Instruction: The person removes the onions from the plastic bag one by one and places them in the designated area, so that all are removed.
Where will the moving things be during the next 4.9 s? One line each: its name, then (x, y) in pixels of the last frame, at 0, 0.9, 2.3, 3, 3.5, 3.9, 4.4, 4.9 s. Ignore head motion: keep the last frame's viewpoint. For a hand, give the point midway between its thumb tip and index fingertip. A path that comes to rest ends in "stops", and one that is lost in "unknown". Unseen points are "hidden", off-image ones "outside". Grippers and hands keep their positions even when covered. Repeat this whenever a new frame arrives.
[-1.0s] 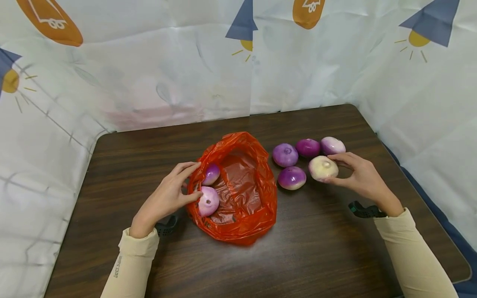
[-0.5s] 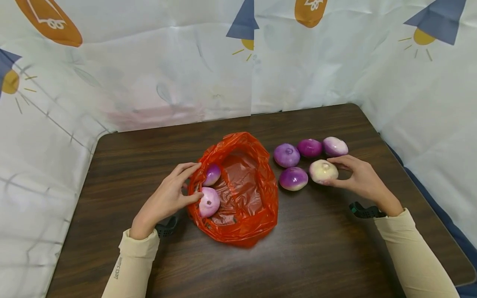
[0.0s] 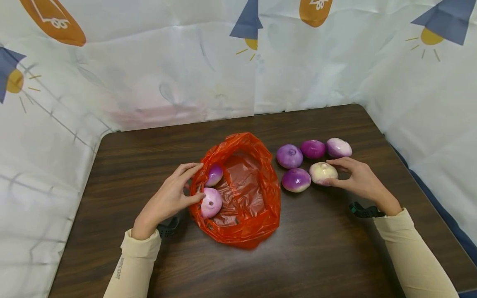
right hand: (322, 174) (322, 171) (280, 162) (243, 162) (223, 168) (214, 175) (208, 188) (205, 197)

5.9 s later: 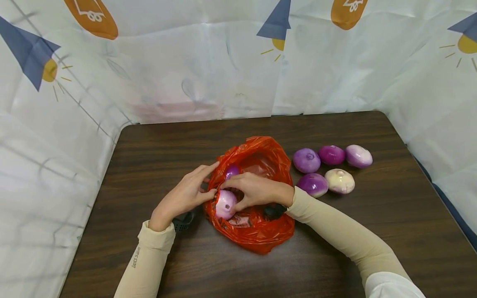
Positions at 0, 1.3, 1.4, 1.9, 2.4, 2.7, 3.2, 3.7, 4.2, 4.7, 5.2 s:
pale pink-purple onion: (227, 204) (232, 205) (232, 205) (231, 206) (229, 208) (230, 208) (237, 203) (250, 197) (263, 190) (282, 180) (302, 175)
right hand: (216, 203) (223, 202) (223, 204) (224, 207) (222, 207) (224, 207) (233, 203) (246, 197) (261, 190) (280, 182) (301, 177)

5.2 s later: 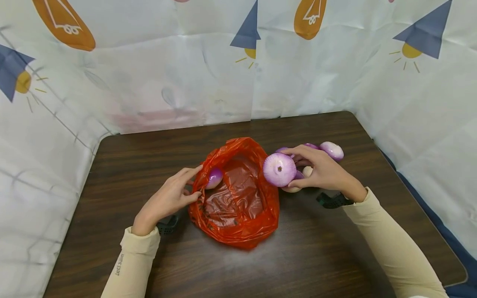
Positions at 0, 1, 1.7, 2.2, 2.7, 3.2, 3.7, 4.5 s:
pale pink-purple onion: (279, 170) (307, 164) (326, 164) (338, 163) (345, 166) (346, 169) (345, 171) (344, 172)
right hand: (279, 172) (307, 168) (328, 167) (339, 167) (347, 170) stops

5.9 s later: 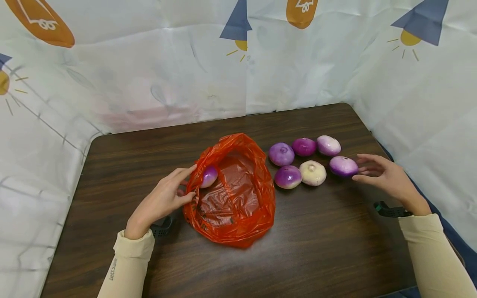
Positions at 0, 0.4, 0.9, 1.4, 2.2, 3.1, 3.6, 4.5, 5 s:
right hand: (353, 168) (357, 167) (350, 162) (322, 161) (265, 156) (219, 162) (205, 170) (200, 174) (195, 176)

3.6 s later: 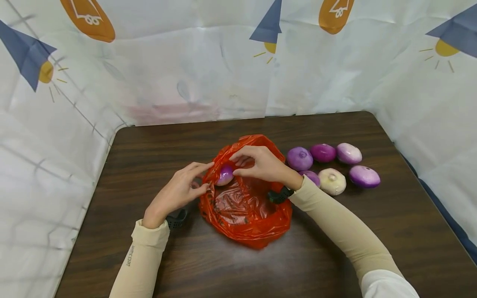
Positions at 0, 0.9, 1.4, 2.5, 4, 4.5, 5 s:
deep purple onion: (224, 175) (225, 174) (226, 174) (233, 178) (254, 173) (269, 170) (287, 170)
right hand: (225, 168) (219, 172) (214, 173) (229, 178) (252, 173) (269, 171) (288, 173)

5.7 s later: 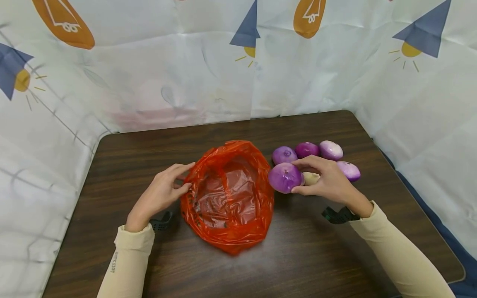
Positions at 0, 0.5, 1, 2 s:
deep purple onion: (285, 178) (292, 189) (297, 201) (300, 205)
right hand: (287, 180) (294, 191) (298, 202) (300, 206)

